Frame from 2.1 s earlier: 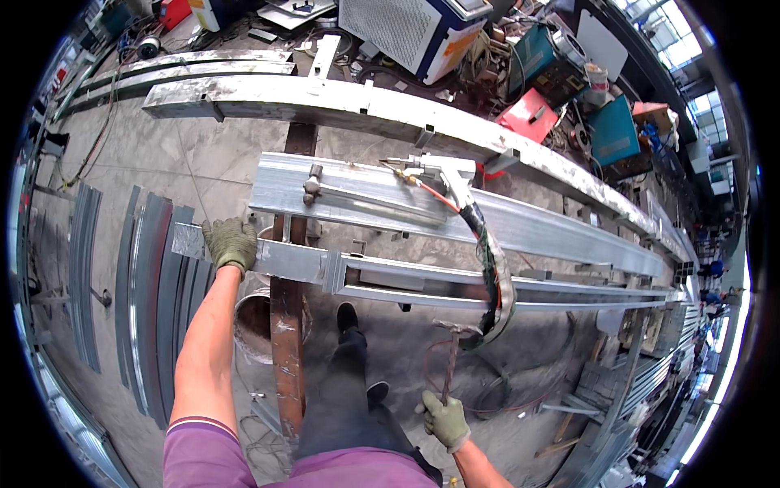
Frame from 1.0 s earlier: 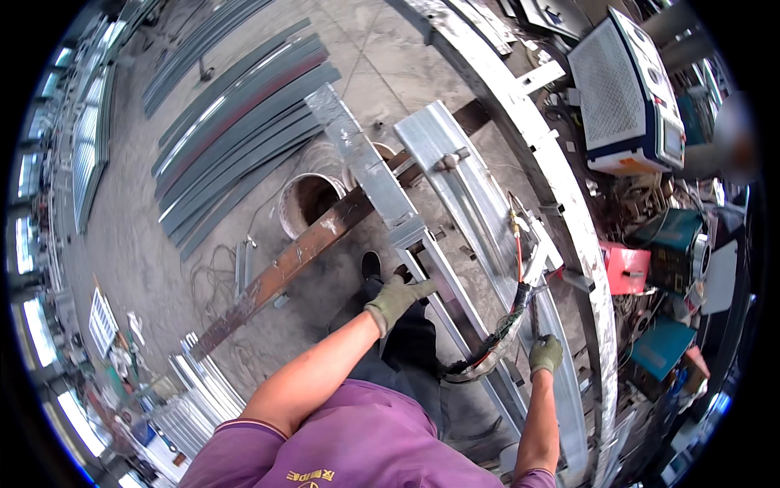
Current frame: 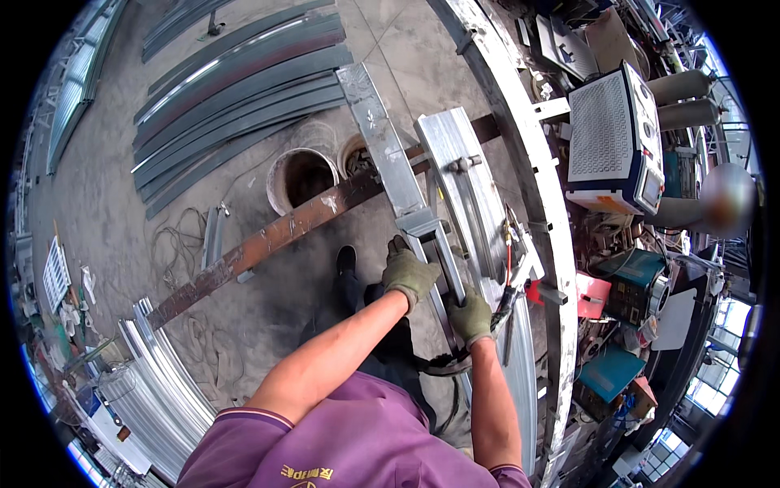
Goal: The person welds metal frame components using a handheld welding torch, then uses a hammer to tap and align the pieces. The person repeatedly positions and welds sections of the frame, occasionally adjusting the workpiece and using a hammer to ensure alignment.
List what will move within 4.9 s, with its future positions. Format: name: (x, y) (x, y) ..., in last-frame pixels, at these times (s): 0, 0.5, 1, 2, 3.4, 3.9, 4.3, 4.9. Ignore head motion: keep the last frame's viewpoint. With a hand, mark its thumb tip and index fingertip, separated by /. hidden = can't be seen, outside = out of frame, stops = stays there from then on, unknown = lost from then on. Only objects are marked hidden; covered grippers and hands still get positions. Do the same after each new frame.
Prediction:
long narrow metal frame: (463, 320) (459, 316) (456, 321) (459, 317) (460, 313) (460, 303) (457, 306) (454, 307)
left hand: (432, 262)/(399, 241) (435, 264)/(410, 223) (423, 255)/(419, 219) (415, 256)/(416, 223) (411, 262)/(412, 224) (420, 256)/(421, 220) (426, 256)/(418, 222) (428, 255)/(418, 221)
right hand: (451, 300)/(459, 288) (451, 301)/(456, 288) (444, 304)/(453, 287) (421, 259)/(439, 223) (418, 264)/(438, 226) (429, 259)/(445, 222) stops

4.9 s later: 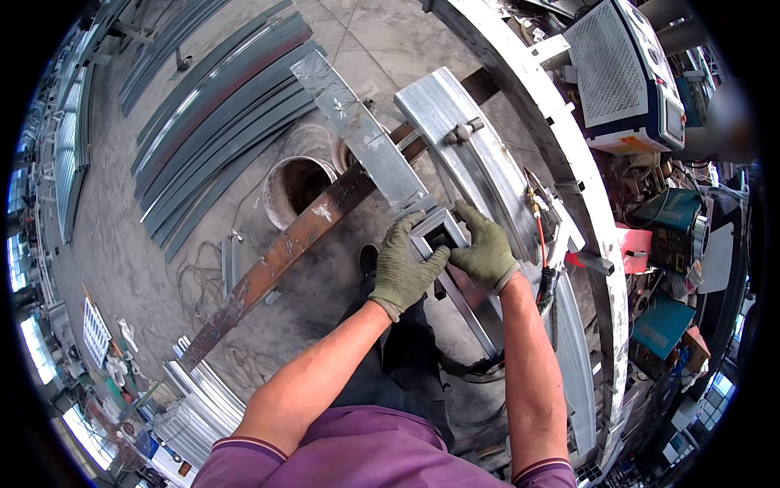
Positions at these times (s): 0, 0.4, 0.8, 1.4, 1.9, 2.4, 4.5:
small hammer with thin dark handle: (555, 312) (555, 312) (555, 312) (555, 312) (555, 312) (555, 312) (489, 171)
right hand: (446, 250)/(460, 204) (449, 250)/(461, 204) (452, 251)/(460, 208) (441, 254)/(455, 208) (442, 254)/(453, 212) (434, 257)/(450, 209) (512, 193)/(516, 200)

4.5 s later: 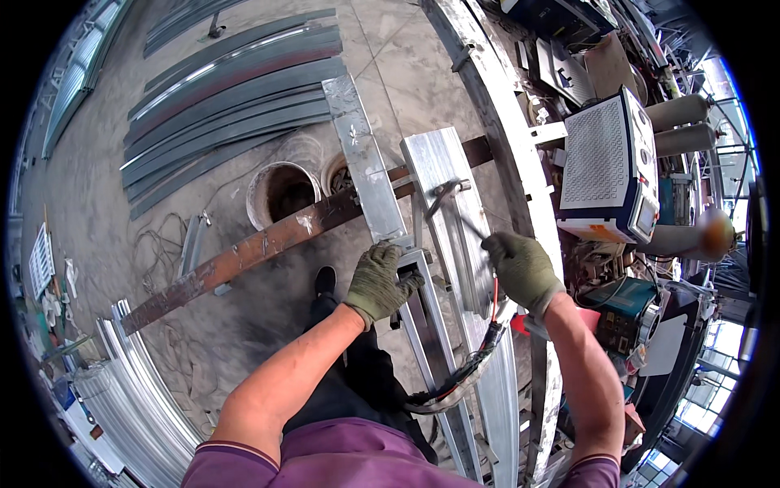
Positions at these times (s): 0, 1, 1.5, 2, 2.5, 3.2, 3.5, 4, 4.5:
small hammer with thin dark handle: (473, 227) (506, 353) (516, 348) stops
long narrow metal frame: (436, 348) (428, 344) (430, 351) (435, 344) (437, 350) (435, 360) (440, 368) (442, 373) (443, 375)
handheld welding torch: (514, 283) (514, 283) (514, 283) (531, 303) (518, 370) (433, 343) (431, 341) stops
right hand: (483, 250)/(484, 257) (494, 368)/(499, 368) (508, 334)/(492, 336) (515, 322)/(508, 325) (472, 373)/(492, 354) (399, 365)/(412, 353) (395, 361)/(408, 350) stops

